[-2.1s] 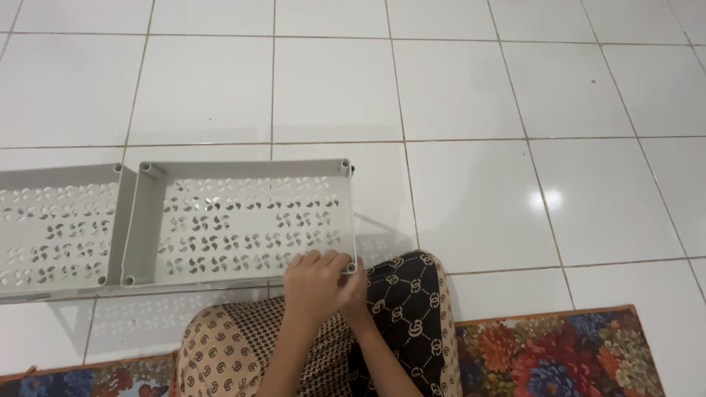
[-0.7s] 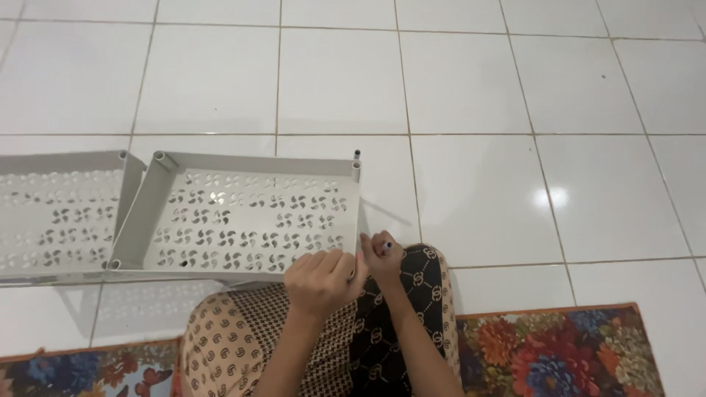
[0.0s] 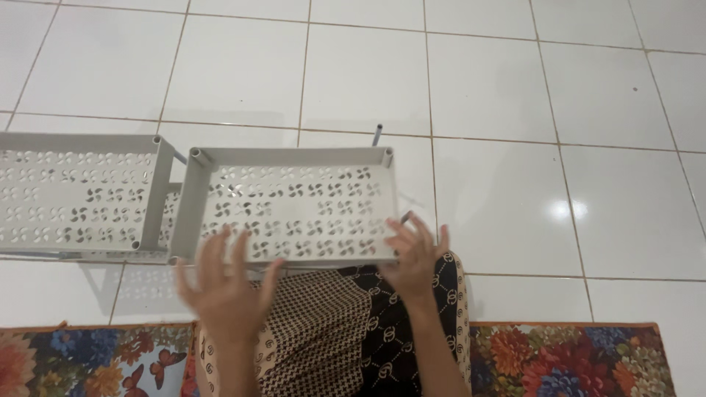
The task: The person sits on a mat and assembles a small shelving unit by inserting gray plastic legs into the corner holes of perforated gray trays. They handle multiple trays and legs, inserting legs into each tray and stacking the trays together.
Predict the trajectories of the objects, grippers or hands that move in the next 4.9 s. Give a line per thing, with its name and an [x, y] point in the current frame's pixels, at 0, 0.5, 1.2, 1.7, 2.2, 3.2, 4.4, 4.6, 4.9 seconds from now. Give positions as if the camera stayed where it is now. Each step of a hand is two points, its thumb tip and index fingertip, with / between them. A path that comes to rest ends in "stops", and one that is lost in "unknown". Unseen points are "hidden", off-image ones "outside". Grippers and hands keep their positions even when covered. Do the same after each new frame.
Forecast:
plain gray perforated tray: [289, 207] [332, 185] [360, 169] [373, 163] [375, 170] [341, 156] [471, 180] [473, 171] [459, 166]
blue-gray plastic leg: hidden hidden hidden hidden hidden [340, 273] [328, 257] stops
blue-gray plastic leg: [377, 136] [362, 98] [314, 97] [289, 112] [261, 131] stops
left hand: [283, 261]/[243, 234] [292, 264]/[278, 262] [276, 242]/[251, 215] [312, 249]/[326, 245] [324, 251]/[339, 255] [320, 250]/[335, 270] [437, 242]/[417, 199] [437, 206]/[425, 184] [424, 193]/[418, 179]
right hand: [371, 246]/[387, 237] [333, 265]/[352, 231] [354, 286]/[388, 221] [400, 259]/[439, 237] [315, 260]/[332, 255] [418, 255]/[408, 275] [539, 250]/[544, 231] [523, 234]/[527, 216] [495, 217]/[501, 203]

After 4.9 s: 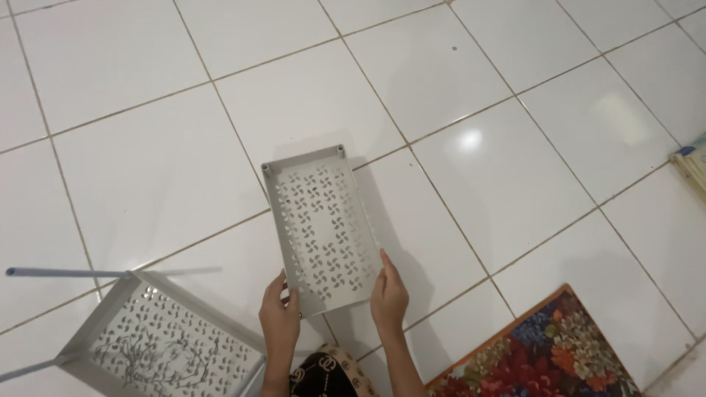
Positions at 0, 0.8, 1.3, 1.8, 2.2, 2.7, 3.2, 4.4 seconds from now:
plain gray perforated tray: [322, 232] [324, 207] [336, 206] stops
gray perforated tray with black scribble: [163, 347] [163, 347] [163, 347] [163, 347] [169, 349] [161, 335] [171, 318] [138, 345]
blue-gray plastic leg: [251, 349] [251, 349] [251, 349] [251, 349] [242, 349] [238, 349] [255, 359] [271, 271]
left hand: [294, 287]/[283, 269] [324, 270]/[299, 249] [291, 348]/[269, 322] outside outside outside outside [242, 372]/[236, 336]
right hand: [383, 271]/[384, 249] [362, 261]/[367, 240] [290, 341]/[287, 314] outside outside outside outside [251, 293]/[259, 278]

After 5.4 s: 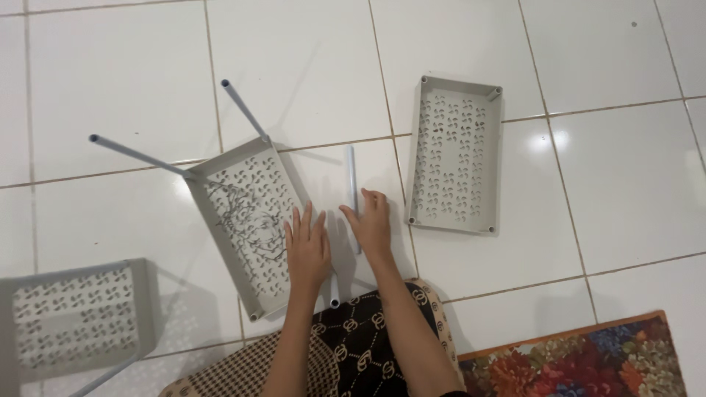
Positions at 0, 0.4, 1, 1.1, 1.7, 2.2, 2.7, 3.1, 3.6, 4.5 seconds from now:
gray perforated tray with black scribble: [252, 226] [252, 226] [265, 240] [268, 244] [256, 247] [256, 247] [256, 247] [256, 247] [259, 243] [249, 263]
blue-gray plastic leg: [334, 289] [330, 305] [313, 318] [323, 326] [367, 203] [373, 192] [363, 195] [363, 197] [373, 205] [373, 205]
blue-gray plastic leg: [246, 110] [246, 110] [246, 110] [246, 110] [246, 110] [246, 110] [246, 110] [246, 110] [338, 175] [329, 314]
blue-gray plastic leg: [140, 156] [140, 156] [140, 156] [140, 156] [140, 156] [140, 156] [140, 156] [140, 156] [247, 123] [338, 212]
left hand: [323, 234]/[322, 214] [327, 291]/[327, 269] [324, 296]/[321, 293] [324, 295]/[320, 292] [347, 263]/[338, 231] [354, 223]/[339, 204] [353, 222]/[342, 205] [312, 249]/[288, 232] [286, 280]/[289, 256] [301, 290]/[292, 280]
right hand: [345, 207]/[362, 192] [321, 308]/[314, 283] [301, 287]/[307, 298] [302, 293]/[307, 304] [370, 226]/[373, 208] [369, 211]/[376, 198] [358, 211]/[369, 196] [353, 217]/[358, 203] [320, 253]/[321, 231] [317, 284]/[317, 283]

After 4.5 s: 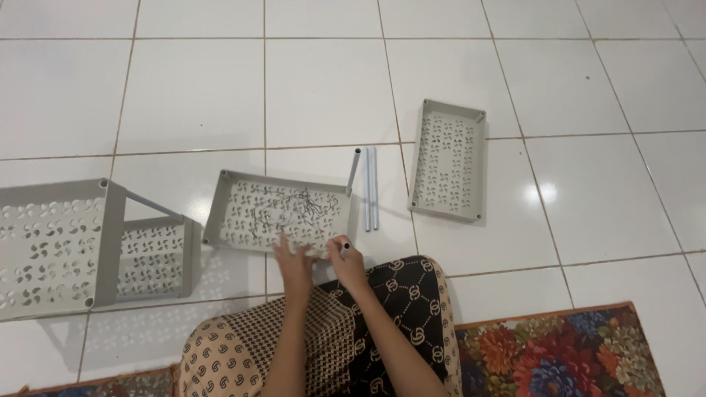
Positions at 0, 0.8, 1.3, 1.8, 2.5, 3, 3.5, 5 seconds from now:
gray perforated tray with black scribble: [280, 214] [271, 209] [267, 199] [272, 195] [272, 195] [272, 195] [277, 203] [272, 209]
blue-gray plastic leg: [343, 249] [312, 265] [307, 265] [417, 166] [375, 182] [375, 182] [384, 187] [384, 187]
blue-gray plastic leg: [353, 172] [346, 180] [346, 180] [346, 180] [346, 180] [346, 180] [352, 187] [393, 170]
left hand: [314, 254]/[307, 246] [304, 260]/[271, 245] [296, 253]/[267, 239] [371, 235]/[369, 218] [370, 208]/[359, 194] [366, 208]/[363, 197] [344, 239]/[340, 222] [368, 220]/[364, 203]
right hand: [329, 244]/[329, 246] [302, 252]/[301, 268] [293, 256]/[296, 268] [403, 199]/[405, 194] [377, 210]/[384, 197] [375, 202]/[379, 193] [344, 210]/[352, 189] [393, 196]/[397, 184]

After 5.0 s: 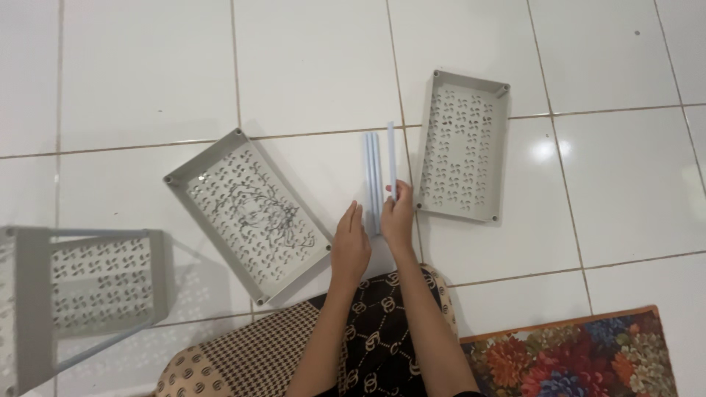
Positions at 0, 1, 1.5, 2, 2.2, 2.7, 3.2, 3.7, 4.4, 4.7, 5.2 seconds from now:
gray perforated tray with black scribble: [250, 215] [250, 215] [250, 215] [250, 215] [250, 215] [258, 212] [276, 189] [507, 166] [537, 193] [537, 190] [521, 192]
blue-gray plastic leg: [393, 169] [379, 174] [379, 176] [390, 194] stops
left hand: [361, 227]/[356, 206] [360, 200]/[355, 188] [358, 201]/[349, 185] [316, 252]/[302, 232] [305, 277]/[291, 257] [293, 287]/[296, 277] [299, 285]/[301, 273] [461, 264]/[469, 255] [496, 261]/[503, 255] [496, 261]/[504, 255] [475, 256]/[484, 242]
right hand: [391, 196]/[397, 181] [376, 198]/[382, 181] [374, 194]/[385, 178] [355, 225]/[352, 210] [316, 270]/[304, 256] [312, 279]/[304, 273] [321, 274]/[314, 270] [475, 261]/[478, 251] [509, 264]/[510, 256] [513, 262]/[513, 254] [493, 263]/[494, 246]

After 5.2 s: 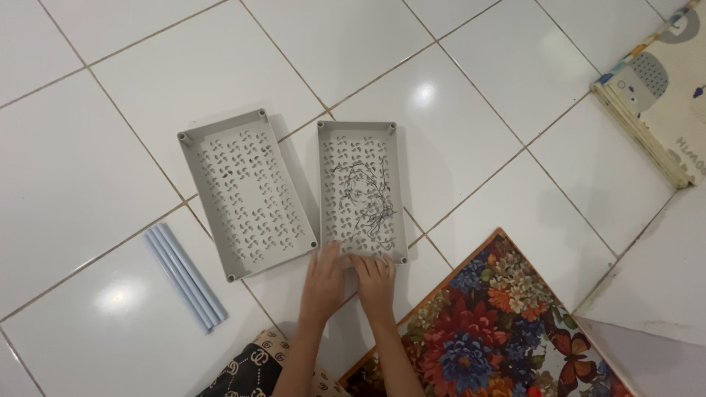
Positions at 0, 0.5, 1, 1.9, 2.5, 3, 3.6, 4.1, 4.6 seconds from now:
plain gray perforated tray: [247, 194] [247, 194] [268, 187] [300, 201] stops
gray perforated tray with black scribble: [361, 191] [367, 186] [352, 175] [389, 172] stops
two-tier gray tray shelf: outside outside outside outside outside outside outside [93, 368] [103, 364]
left hand: [339, 272]/[341, 255] [325, 253]/[314, 237] [333, 260]/[319, 242] outside/[142, 391] outside outside outside outside outside
right hand: [360, 269]/[353, 254] [325, 264]/[329, 250] [327, 250]/[327, 247] [206, 366]/[208, 333] outside outside outside outside outside

